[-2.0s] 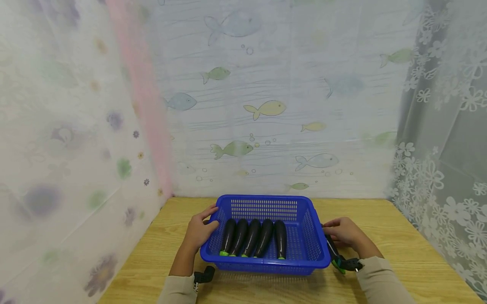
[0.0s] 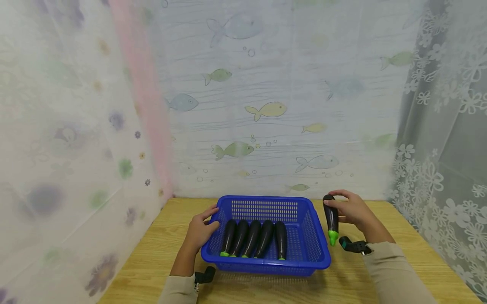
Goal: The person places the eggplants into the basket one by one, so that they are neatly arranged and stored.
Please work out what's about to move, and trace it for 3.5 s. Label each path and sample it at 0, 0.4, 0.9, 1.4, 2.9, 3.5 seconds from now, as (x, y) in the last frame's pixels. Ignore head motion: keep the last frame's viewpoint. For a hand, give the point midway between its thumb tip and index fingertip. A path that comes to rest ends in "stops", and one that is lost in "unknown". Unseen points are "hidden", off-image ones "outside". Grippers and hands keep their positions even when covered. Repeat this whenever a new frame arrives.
dark purple eggplant with green stem: (332, 218) (326, 214) (314, 213) (301, 217) (290, 234) (291, 235)
right hand: (325, 197) (320, 195) (310, 195) (298, 198) (289, 216) (291, 214)

